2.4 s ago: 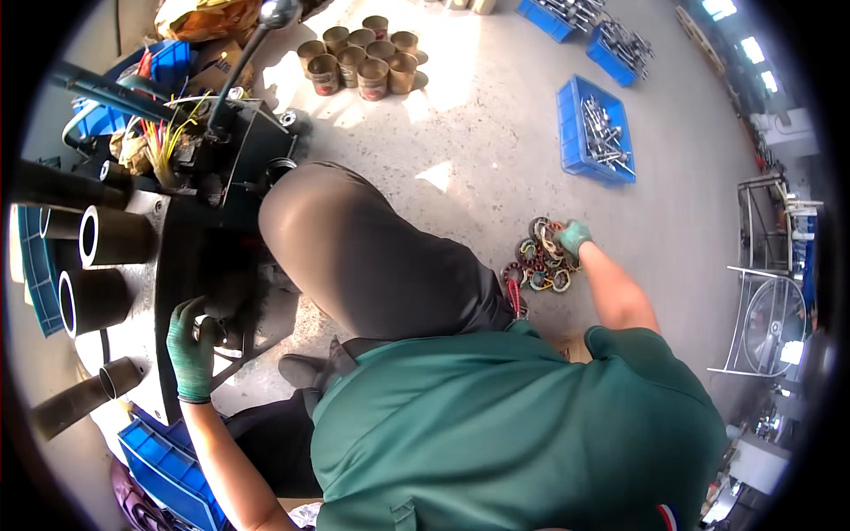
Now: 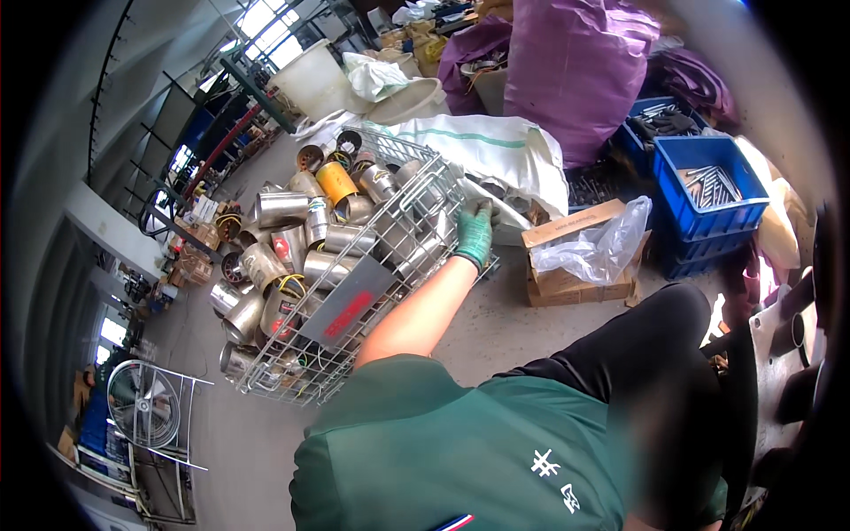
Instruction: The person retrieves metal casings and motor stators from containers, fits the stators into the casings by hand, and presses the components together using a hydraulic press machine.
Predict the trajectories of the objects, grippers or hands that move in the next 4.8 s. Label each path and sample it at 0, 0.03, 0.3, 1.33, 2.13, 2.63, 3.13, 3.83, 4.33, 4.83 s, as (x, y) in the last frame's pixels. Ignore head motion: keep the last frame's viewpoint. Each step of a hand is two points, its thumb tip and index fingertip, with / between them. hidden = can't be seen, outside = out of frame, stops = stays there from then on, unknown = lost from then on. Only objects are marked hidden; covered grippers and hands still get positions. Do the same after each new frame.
shiny steel motor casing: hidden hidden hidden (355, 102) (732, 486) hidden hidden hidden hidden hidden
left hand: (483, 199)/(486, 199) (482, 201)/(485, 200) (443, 199)/(443, 195) (344, 82)/(331, 73) (761, 449)/(752, 472) unknown
right hand: (698, 481)/(705, 470) (698, 480)/(705, 468) (706, 453)/(712, 440) (710, 460)/(714, 452) unknown

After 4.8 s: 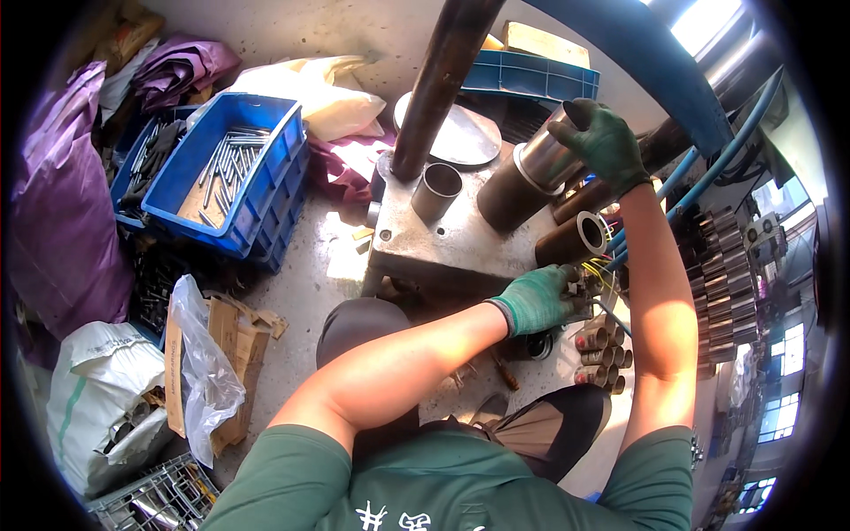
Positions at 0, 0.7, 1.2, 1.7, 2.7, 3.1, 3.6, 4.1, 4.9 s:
thick-walled narrow steel sleeve: (571, 239) (572, 235) (547, 272) (658, 161) (653, 117) (663, 151) stops
small thin-walled steel tube: (436, 192) (436, 192) (436, 192) (436, 192) (436, 192) (443, 182) (452, 167) (614, 73) (614, 72)
press lever with ball knob: (615, 319) (646, 347) (679, 332) (681, 308) (675, 310) (672, 339) (652, 347) (641, 360) (623, 363)
left hand: (579, 309)/(573, 279) (575, 263)/(553, 204) (543, 289)/(533, 241) (594, 174)/(577, 100) (598, 111)/(562, 62) (531, 145)/(493, 94) (474, 180)/(445, 149) (607, 89)/(576, 54) (614, 98)/(572, 61)
right hand: (551, 125)/(570, 106) (653, 386)/(661, 372) (712, 312)/(717, 307) (718, 244)/(710, 251) (705, 263)/(708, 258) (692, 326)/(699, 311) (653, 385)/(649, 374) (632, 406)/(631, 394) (611, 419)/(613, 420)

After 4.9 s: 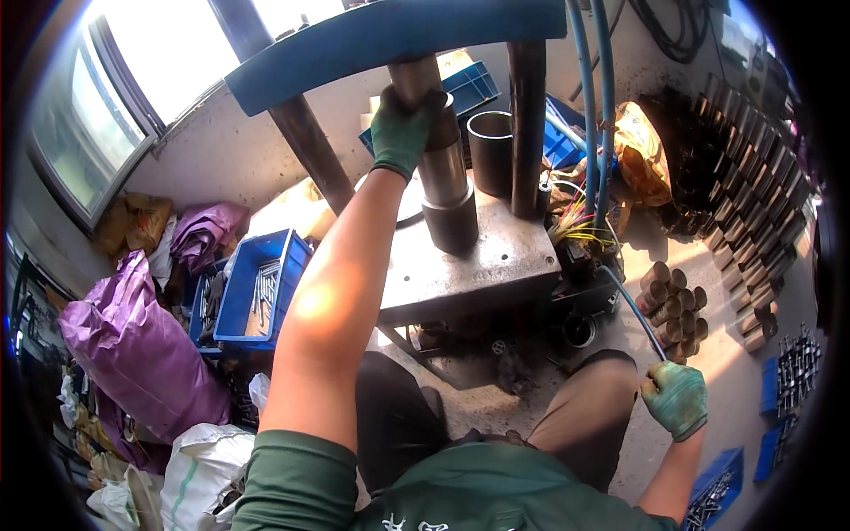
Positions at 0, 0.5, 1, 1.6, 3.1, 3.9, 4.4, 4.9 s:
small thin-walled steel tube: (416, 82) (417, 87) (421, 97) (423, 108) (437, 114) (453, 121) (387, 199) (401, 237)
press lever with ball knob: (637, 316) (637, 313) (637, 312) (637, 312) (652, 222) (656, 254) (661, 273) (652, 294)
left hand: (444, 95)/(408, 93) (445, 98)/(404, 93) (446, 106)/(409, 103) (452, 120)/(411, 111) (454, 132)/(403, 102) (462, 134)/(438, 99) (398, 219)/(382, 214) (414, 252)/(408, 227)
right hand: (649, 381)/(654, 382) (651, 376)/(658, 382) (652, 374)/(659, 379) (652, 375)/(660, 379) (658, 123)/(674, 134) (686, 200)/(699, 178) (702, 271)/(705, 244) (524, 240)/(523, 202)

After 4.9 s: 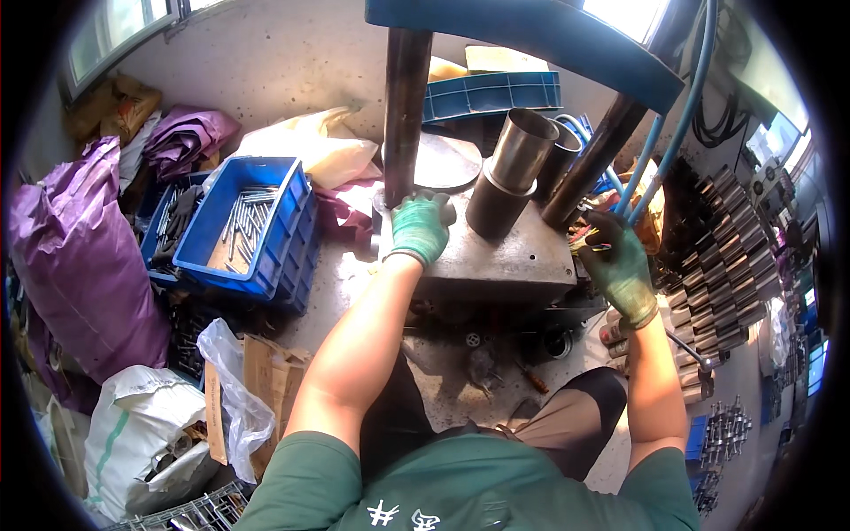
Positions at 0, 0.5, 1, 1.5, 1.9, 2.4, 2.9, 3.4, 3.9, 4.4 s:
shiny steel motor casing: (522, 150) (517, 152) (527, 143) (568, 254) (572, 271) (556, 259) (541, 255) (529, 271) (545, 269) (554, 259)
small thin-walled steel tube: (432, 206) (458, 197) (439, 205) stops
left hand: (443, 225)/(443, 198) (465, 216)/(449, 167) (434, 213)/(432, 200) (532, 288)/(527, 244) (559, 311)/(550, 249) (546, 278)/(523, 229) (516, 245)/(518, 246) (525, 301)/(529, 274) (510, 235)/(533, 241) (522, 240)/(519, 236)
right hand: (582, 250)/(591, 217) (511, 140)/(551, 94) (554, 128)/(558, 119) (581, 266)/(569, 251) (601, 278)/(554, 262) (598, 281)/(559, 262) (587, 290)/(578, 263) (559, 317)/(577, 278) (579, 298)/(582, 277) (586, 289)/(583, 273)

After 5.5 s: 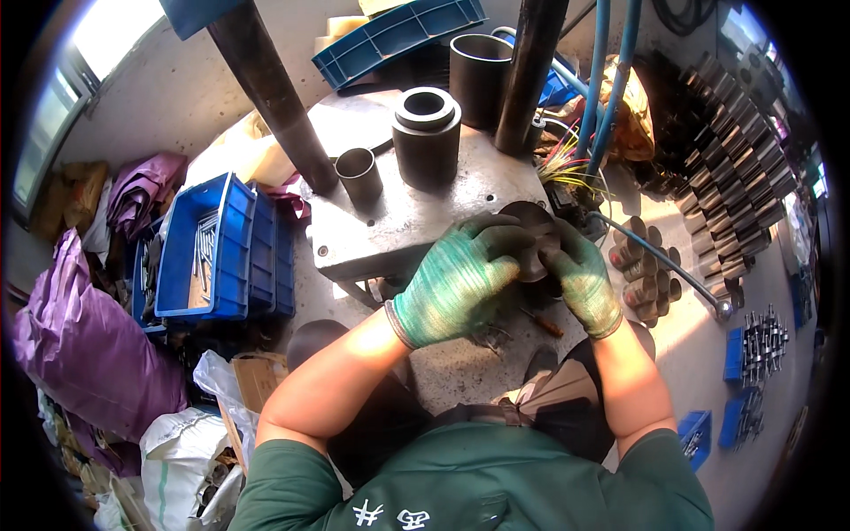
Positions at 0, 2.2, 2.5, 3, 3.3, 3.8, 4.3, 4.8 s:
shiny steel motor casing: (526, 242) (616, 293) (626, 337) (627, 321) (634, 307) (667, 313) hidden hidden
left hand: (509, 284)/(527, 267) (468, 251)/(473, 214) (432, 237)/(427, 208) (434, 247)/(430, 226) (432, 250)/(423, 225) (440, 253)/(437, 227) (452, 230)/(436, 216) (409, 177)/(390, 160)
right hand: (542, 251)/(536, 223) (624, 296)/(618, 293) (618, 343)/(615, 345) (625, 315)/(625, 317) (636, 296)/(632, 297) (623, 306)/(620, 302) (557, 234)/(550, 210) (413, 132)/(412, 95)

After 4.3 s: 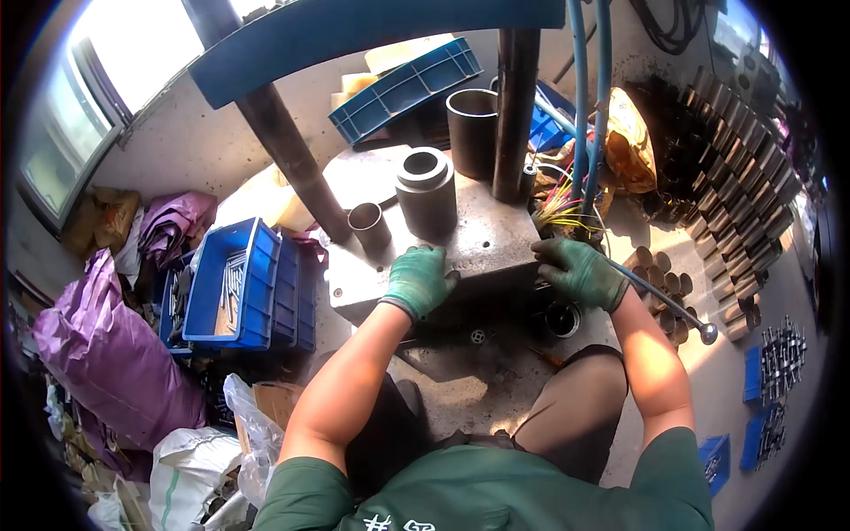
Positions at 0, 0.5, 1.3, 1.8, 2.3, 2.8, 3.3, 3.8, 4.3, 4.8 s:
motor stator with copper windings and wires: hidden hidden (424, 216) (387, 242) (352, 269) (352, 269) (352, 269) (352, 269) (357, 272) (335, 384)
thick-walled narrow steel sleeve: (422, 167) (417, 167) (537, 217) (539, 224) (542, 248) (563, 244) (524, 232) (503, 219) (510, 202) (510, 202)
wide dark steel support cylinder: (426, 200) (424, 202) (498, 219) (496, 224) (463, 236) (459, 235) (425, 206) (410, 194) (417, 196) (417, 196)
left hand: (450, 275)/(437, 263) (412, 229)/(396, 214) (442, 218)/(425, 194) (385, 265)/(386, 243) (500, 255)/(496, 219) (513, 252)/(498, 221) (407, 205)/(379, 183) (414, 232)/(413, 209) (373, 288)/(368, 272) (338, 375)/(343, 376)
right hand: (543, 273)/(537, 251) (408, 190)/(405, 157) (526, 205)/(530, 180) (527, 202)/(532, 191) (550, 233)/(538, 223) (587, 228)/(579, 227) (539, 227)/(541, 195) (523, 232)/(529, 188) (573, 202)/(559, 185) (560, 219)/(548, 208)

